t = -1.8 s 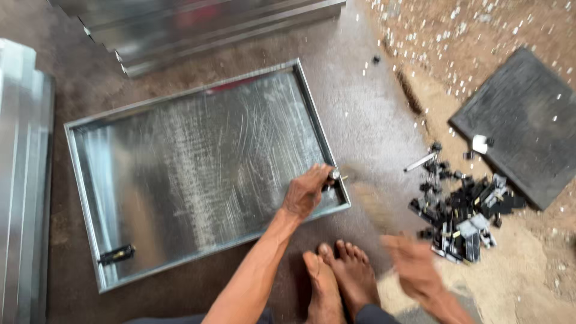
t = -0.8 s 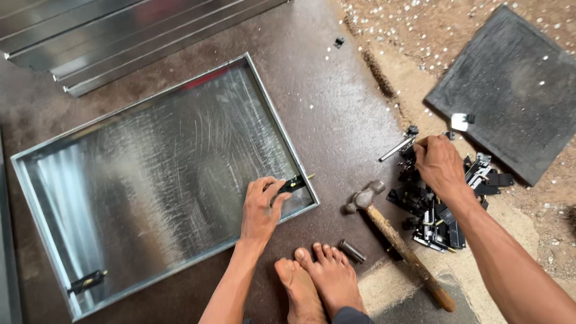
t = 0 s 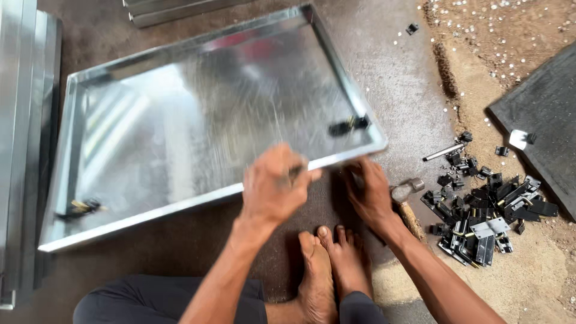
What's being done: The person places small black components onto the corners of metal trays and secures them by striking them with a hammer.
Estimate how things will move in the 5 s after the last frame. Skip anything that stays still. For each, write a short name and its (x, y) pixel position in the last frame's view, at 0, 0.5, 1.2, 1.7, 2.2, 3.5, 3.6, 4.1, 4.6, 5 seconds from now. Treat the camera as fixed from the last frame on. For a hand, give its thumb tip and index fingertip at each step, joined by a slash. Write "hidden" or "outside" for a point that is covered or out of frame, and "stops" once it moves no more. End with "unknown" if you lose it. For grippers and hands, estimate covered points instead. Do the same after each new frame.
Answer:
scratched metal tray with two latches: (212, 131) (219, 121) (209, 125) (209, 125) (209, 125) (209, 125) (209, 125) (209, 125) (242, 147) outside
wooden-handled hammer: (409, 216) (411, 227) (379, 200) (397, 201) (388, 201) (385, 209) (407, 201) (412, 144) stops
left hand: (317, 174)/(301, 178) (316, 186)/(310, 180) (314, 186)/(309, 184) (315, 186)/(311, 185) (320, 189)/(313, 183) (321, 140)/(320, 132) (328, 146)/(320, 131) (304, 148)/(293, 145) (121, 182)/(122, 197) (19, 46)/(11, 39)
right hand: (347, 177)/(350, 158) (414, 246)/(435, 227) (387, 237)/(390, 255) (401, 238)/(398, 255) (393, 237)/(395, 255) (392, 246)/(394, 258) (413, 246)/(410, 252) (389, 178)/(396, 162) (352, 209)/(350, 199) (414, 64)/(421, 54)

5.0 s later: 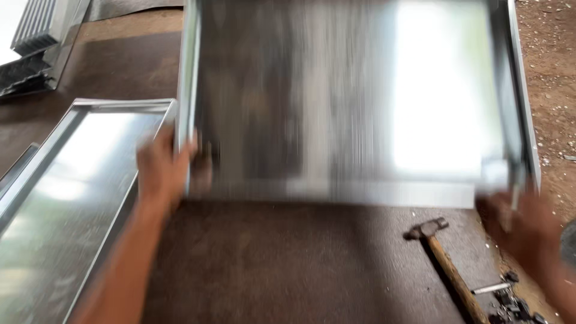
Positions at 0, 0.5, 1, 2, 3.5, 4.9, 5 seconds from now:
scratched metal tray with two latches: (356, 90) (349, 17) (321, 33) (321, 33) hidden hidden hidden
shiny metal tray: (76, 212) (76, 212) (77, 207) (303, 265) (272, 246) stops
black latch with brass pin: hidden hidden hidden hidden (392, 310) (384, 192) (384, 190)
left hand: (191, 143)/(186, 137) (229, 23)/(218, 17) (152, 158)/(134, 169) outside outside/(389, 310) (374, 202)/(372, 192) (373, 200)/(373, 191)
right hand: (484, 206)/(489, 199) (438, 47)/(439, 40) (358, 211)/(355, 210) outside outside (389, 207)/(394, 207) (390, 204)/(395, 204)

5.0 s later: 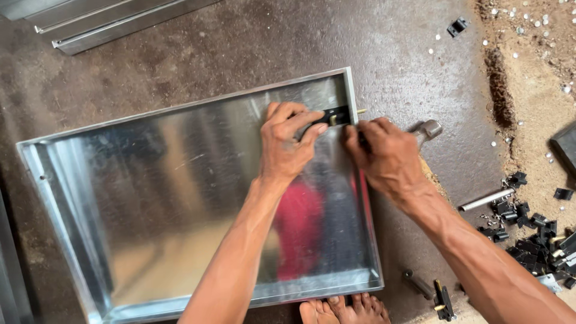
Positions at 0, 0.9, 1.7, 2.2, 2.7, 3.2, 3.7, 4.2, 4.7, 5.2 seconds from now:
wooden-handled hammer: (430, 176) (407, 162) (518, 148) outside (474, 160) (477, 140) (472, 179) (463, 190) outside outside
short thick steel punch: (417, 283) (417, 283) (417, 283) (417, 283) (417, 283) (417, 283) (417, 283) (354, 101) (358, 93) (359, 91)
long thin steel punch: (486, 200) (486, 200) (486, 200) (481, 176) (355, 92) (350, 105) (394, 150) (509, 209) stops
black latch with brass pin: (335, 117) (341, 122) (348, 126) stops
left hand: (322, 127)/(319, 114) (332, 128)/(328, 118) (341, 144)/(339, 114) (486, 199)/(486, 191) (351, 112)/(361, 90) (345, 118)/(355, 101) (409, 201)/(424, 188) (361, 125)/(371, 104) (347, 108)/(358, 86) (345, 104)/(360, 85)
right hand: (348, 133)/(356, 128) (428, 220)/(421, 221) (514, 223)/(491, 239) outside/(571, 284) (497, 237)/(480, 265) (485, 222)/(472, 236) (504, 241)/(495, 265) (481, 247)/(479, 275) outside/(559, 259) outside/(575, 249)

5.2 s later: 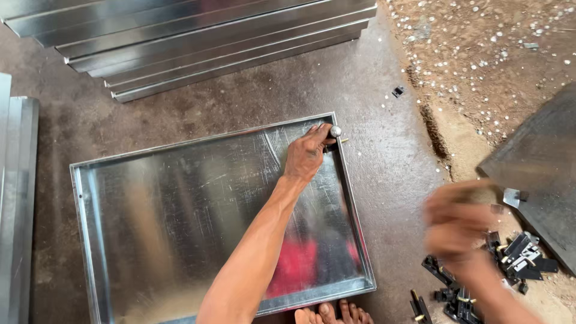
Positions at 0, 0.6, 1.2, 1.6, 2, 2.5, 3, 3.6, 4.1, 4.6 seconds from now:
shiny metal tray: (220, 229) (220, 229) (220, 229) (216, 251) (217, 262) (235, 239) (222, 224) stops
wooden-handled hammer: (477, 191) (420, 270) (420, 270) (420, 270) (420, 270) (418, 271) (386, 213) (363, 182) (355, 187) (352, 187)
black latch with brass pin: (328, 146) (328, 146) (328, 146) (328, 146) (330, 132) (328, 142) stops
left hand: (323, 137)/(332, 123) (323, 163)/(319, 148) (319, 153)/(316, 141) outside (244, 305)/(228, 316) outside (284, 146)/(273, 126) (316, 143)/(294, 114) (312, 145)/(292, 117) (313, 144)/(294, 109)
right hand: (511, 225)/(471, 208) (448, 254)/(453, 245) (441, 238)/(440, 230) (421, 299)/(428, 294) (337, 181)/(331, 175) (422, 290)/(445, 267) (407, 261)/(406, 253) (384, 224)/(387, 246) (380, 228)/(388, 252) (378, 225)/(381, 250)

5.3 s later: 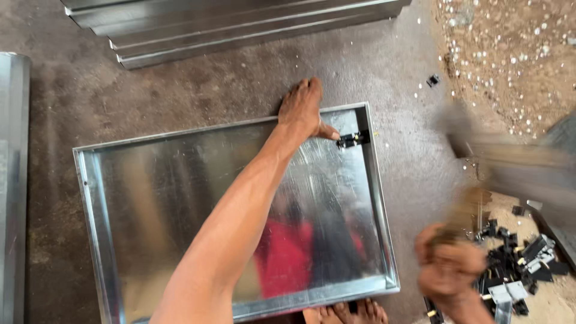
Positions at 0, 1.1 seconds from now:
wooden-handled hammer: (468, 198) (422, 235)
left hand: (336, 144)/(314, 83) (342, 138)/(329, 95)
right hand: (431, 230)/(424, 251) (424, 255)/(415, 256)

